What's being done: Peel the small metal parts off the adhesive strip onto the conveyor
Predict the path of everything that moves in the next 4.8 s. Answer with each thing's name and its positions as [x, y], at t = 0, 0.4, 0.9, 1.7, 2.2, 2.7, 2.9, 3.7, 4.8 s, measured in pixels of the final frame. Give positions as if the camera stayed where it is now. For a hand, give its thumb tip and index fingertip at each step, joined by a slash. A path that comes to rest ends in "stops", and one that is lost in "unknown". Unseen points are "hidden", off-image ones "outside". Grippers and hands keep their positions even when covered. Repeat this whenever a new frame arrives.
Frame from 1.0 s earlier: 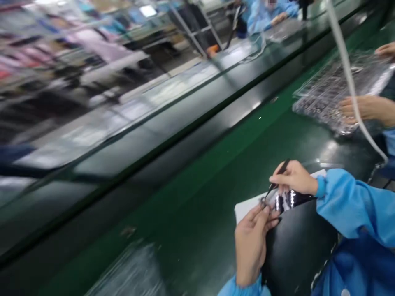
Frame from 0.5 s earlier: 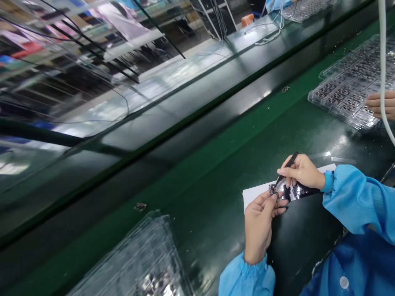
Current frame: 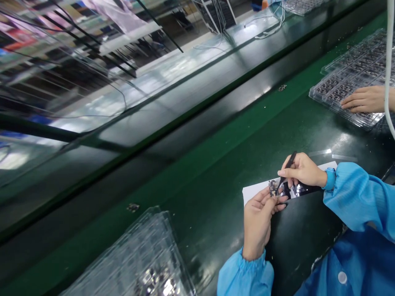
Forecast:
black tweezers: [286, 170] [286, 170] [287, 171] [289, 163] [286, 174] [284, 177] [284, 178] [287, 168] [302, 151]
small metal part: [273, 187] [275, 186] [275, 185] [195, 153] [179, 165] stops
left hand: [280, 194]/[277, 185] [280, 195]/[277, 185] [279, 193]/[277, 187] [193, 160]/[189, 160] [278, 219]/[280, 207] [285, 217]/[284, 203] [285, 216]/[283, 203] [276, 212]/[277, 202] [224, 135]/[228, 140]
right hand: [275, 177]/[283, 175] [274, 179]/[282, 175] [274, 181]/[281, 179] [277, 169]/[279, 170] [275, 187]/[281, 182] [274, 189]/[281, 184] [275, 188]/[281, 185] [275, 178]/[282, 174] [293, 158]/[294, 162]

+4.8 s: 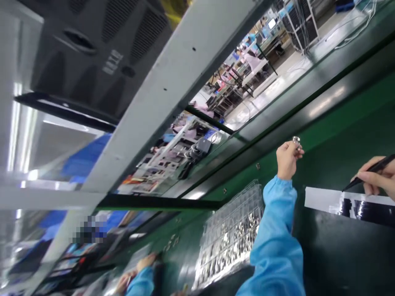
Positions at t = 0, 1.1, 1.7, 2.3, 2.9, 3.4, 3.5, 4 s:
black tweezers: [369, 171] [346, 183] [344, 185] [344, 188] [350, 176] [348, 177] [347, 182] [345, 190]
small metal part: [296, 141] [332, 199] [335, 197] [335, 197] [308, 172] [286, 156] stops
left hand: [298, 142]/[300, 145] [333, 201]/[331, 194] [337, 206]/[331, 192] [336, 205]/[331, 195] [305, 175]/[304, 170] [295, 179]/[294, 175] [316, 207]/[318, 203] [344, 230]/[341, 213]
right hand: [356, 176]/[357, 179] [334, 186]/[342, 186] [331, 191]/[339, 190] [331, 193]/[338, 192] [337, 179]/[342, 179] [336, 183]/[341, 182] [336, 188]/[342, 186] [332, 200]/[341, 195]

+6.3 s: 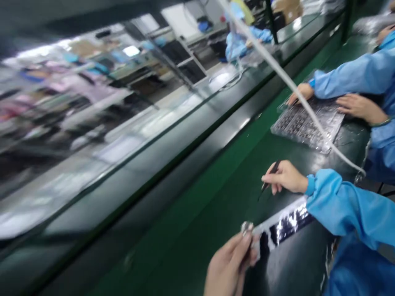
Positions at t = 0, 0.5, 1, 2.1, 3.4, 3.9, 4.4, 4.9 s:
black tweezers: [269, 179] [266, 205] [267, 207] [267, 201] [257, 224] [261, 217] stops
small metal part: [247, 228] [241, 248] [243, 245] [245, 242] outside stops
left hand: [254, 236]/[260, 238] [264, 236]/[267, 232] [266, 237]/[267, 226] [266, 235]/[266, 230] [271, 271]/[267, 251] [272, 263]/[268, 240] stops
right hand: [259, 183]/[267, 182] [254, 213]/[265, 208] [256, 218]/[266, 212] [255, 211]/[264, 206] [248, 246]/[257, 230] [251, 233]/[260, 222] [251, 235]/[260, 223] [250, 236]/[260, 223]

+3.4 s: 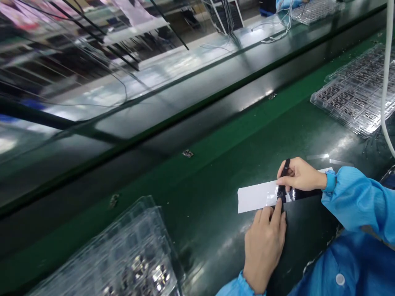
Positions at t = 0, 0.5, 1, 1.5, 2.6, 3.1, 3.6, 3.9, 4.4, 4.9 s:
black tweezers: [284, 173] [286, 170] [285, 170] [286, 171] hidden hidden [302, 148] [293, 161] [289, 166] [290, 167]

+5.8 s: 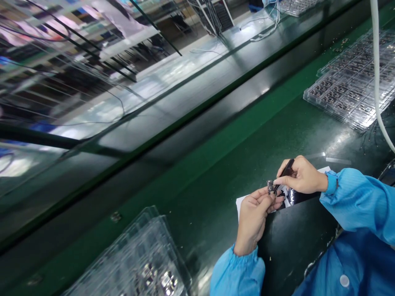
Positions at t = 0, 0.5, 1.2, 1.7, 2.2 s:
black tweezers: [284, 174] [285, 170] stops
small metal part: [272, 187] [270, 187] [268, 188] [266, 189] [180, 160]
left hand: [278, 194]/[275, 189] [276, 193]/[274, 188] [275, 193]/[272, 190] [273, 193]/[270, 192] [178, 164]/[173, 163]
right hand: [274, 182]/[279, 181] [275, 177]/[280, 177] [274, 172]/[281, 171] [274, 173]/[281, 171] [274, 175]/[280, 175]

